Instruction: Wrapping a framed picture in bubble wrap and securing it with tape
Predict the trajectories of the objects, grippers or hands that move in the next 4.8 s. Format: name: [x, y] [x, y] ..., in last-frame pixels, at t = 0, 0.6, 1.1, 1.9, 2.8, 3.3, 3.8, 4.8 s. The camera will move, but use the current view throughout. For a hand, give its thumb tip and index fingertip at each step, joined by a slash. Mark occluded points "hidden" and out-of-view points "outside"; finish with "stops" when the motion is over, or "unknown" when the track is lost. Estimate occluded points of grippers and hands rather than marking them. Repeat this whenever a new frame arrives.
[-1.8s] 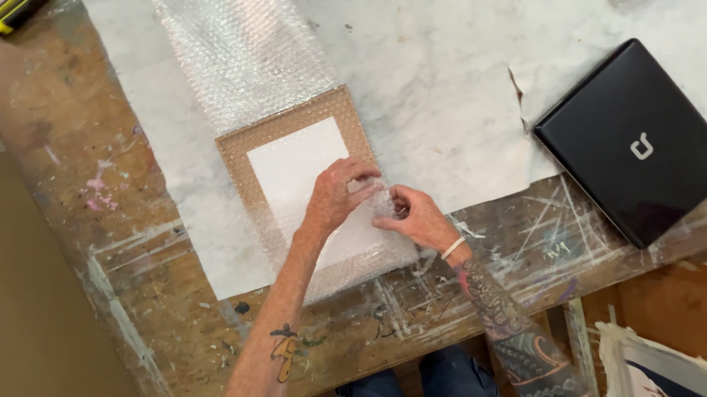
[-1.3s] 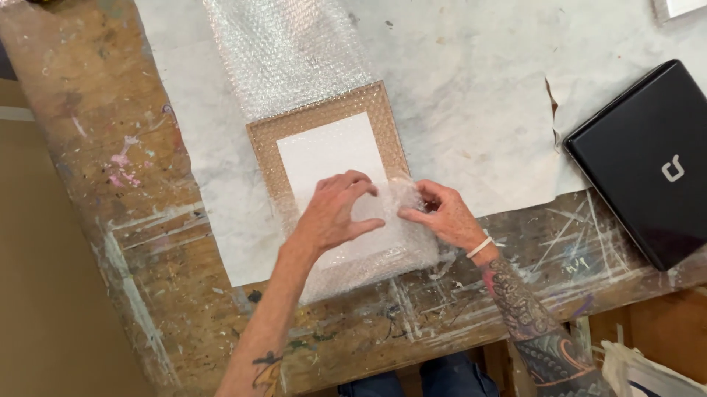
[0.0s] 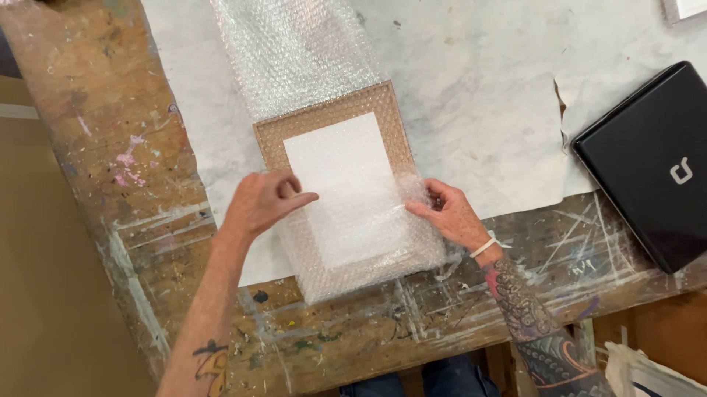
clear bubble wrap sheet: [328, 143] [328, 146] [329, 147] [329, 138] [326, 121] [349, 190] [353, 191] [345, 189]
left hand: [314, 201]/[297, 196] [288, 210]/[274, 207] [284, 204]/[269, 201] [421, 232]/[414, 200] [419, 230]/[411, 199] [423, 231]/[410, 209] [421, 232]/[410, 210] [297, 219]/[285, 197]
right hand: [411, 205]/[417, 195] [406, 197]/[416, 190] [404, 187]/[418, 182] [413, 132]/[423, 136] [323, 25]/[317, 22] [384, 171]/[364, 167] [395, 172]/[377, 173] [395, 221]/[372, 184]

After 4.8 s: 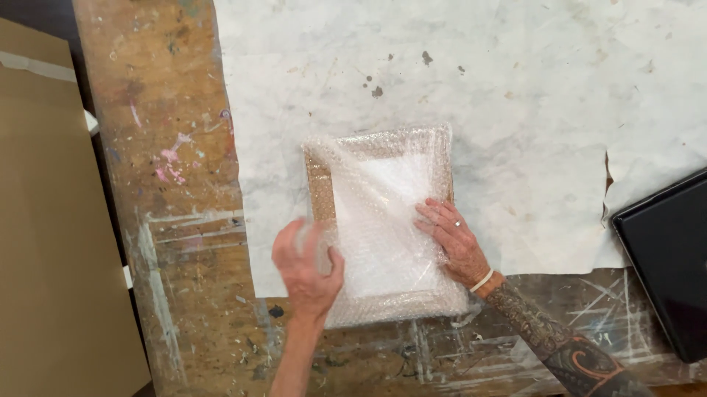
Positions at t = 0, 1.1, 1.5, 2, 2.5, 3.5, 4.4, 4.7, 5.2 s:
left hand: [329, 244]/[322, 222] [328, 228]/[337, 222] [288, 202]/[293, 187] [304, 151]/[323, 138] [302, 152]/[303, 156] [296, 163]/[302, 171] [323, 262]/[307, 252] [332, 295]/[330, 289] [312, 271]/[325, 251]
right hand: [432, 270]/[411, 223] [425, 243]/[409, 223] [423, 241]/[413, 222] [426, 238]/[413, 225] [428, 236]/[414, 223] [427, 245]/[408, 227] [439, 243]/[416, 231] [435, 249]/[416, 232] [445, 255]/[420, 244]

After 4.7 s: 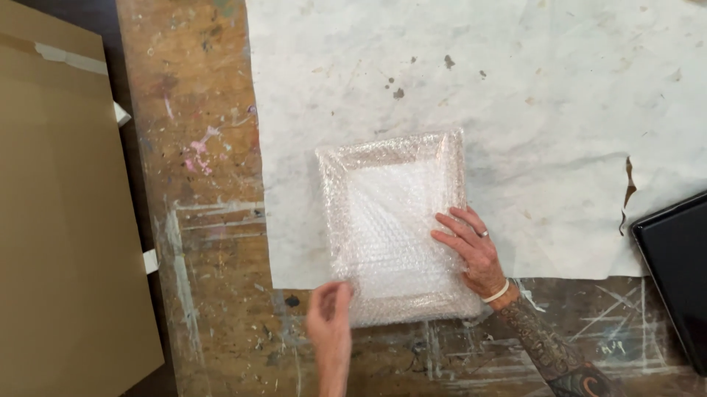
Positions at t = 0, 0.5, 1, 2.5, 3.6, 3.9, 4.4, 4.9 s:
left hand: [348, 288]/[346, 283] [329, 265]/[342, 246] [344, 258]/[341, 264] [415, 231]/[410, 229] [416, 231]/[411, 229] [415, 232]/[410, 230] [413, 237]/[410, 235] [395, 246]/[320, 227]
right hand: [451, 250]/[433, 232] [461, 255]/[437, 245] [461, 252]/[436, 248] [440, 256]/[452, 243] [447, 251]/[462, 251] [452, 254]/[461, 250] [449, 257]/[459, 254] [441, 255]/[465, 230]

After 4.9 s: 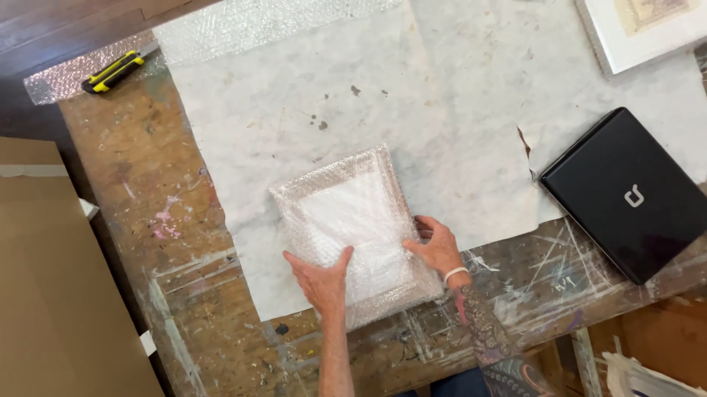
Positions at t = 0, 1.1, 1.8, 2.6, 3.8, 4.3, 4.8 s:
framed picture with brown border and white center: [356, 235] [385, 334] [402, 366] [411, 351] hidden hidden [410, 361]
clear bubble wrap sheet: [356, 235] [380, 328] [397, 360] [405, 344] hidden hidden [410, 360]
roll of masking tape: outside outside outside outside outside outside [554, 309]
left hand: [355, 248]/[288, 252] [373, 350]/[323, 350] [390, 377]/[322, 364] [401, 348]/[404, 291] unknown
right hand: [400, 245]/[416, 219] [448, 365]/[452, 325] [458, 392]/[466, 353] outside [502, 171]/[497, 165] [525, 8]/[517, 7] [540, 307]/[561, 299]

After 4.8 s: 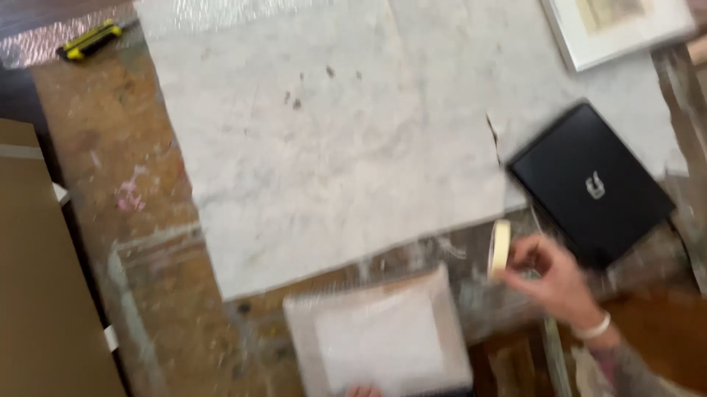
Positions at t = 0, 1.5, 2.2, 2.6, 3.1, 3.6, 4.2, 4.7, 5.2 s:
roll of masking tape: [499, 250] outside outside outside outside outside outside outside outside
right hand: [500, 271]/[519, 262] outside outside outside outside outside outside outside outside

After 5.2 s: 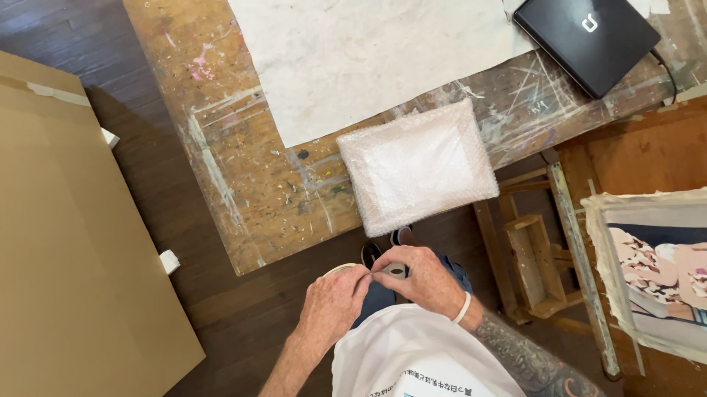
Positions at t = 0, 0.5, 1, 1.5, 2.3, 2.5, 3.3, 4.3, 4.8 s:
roll of masking tape: [342, 275] [295, 240] [298, 208] stops
strip of masking tape: [390, 270] [395, 280] [470, 276] [518, 263] [455, 284] [448, 269] [429, 221] [426, 220] [418, 215]
left hand: [368, 277]/[364, 288] [318, 238]/[320, 228] [332, 212]/[317, 182] [417, 205]/[433, 197] [403, 223]/[411, 219] [409, 216]/[415, 212] [412, 216]/[421, 205] [415, 217]/[430, 209] [415, 218]/[430, 210]
right hand: [374, 276]/[374, 272] [382, 281]/[379, 277] [468, 295]/[462, 257] [514, 284]/[515, 242] [444, 293]/[465, 275] [442, 281]/[456, 260] [434, 222]/[440, 220] [426, 226]/[432, 223] [413, 217]/[417, 216]

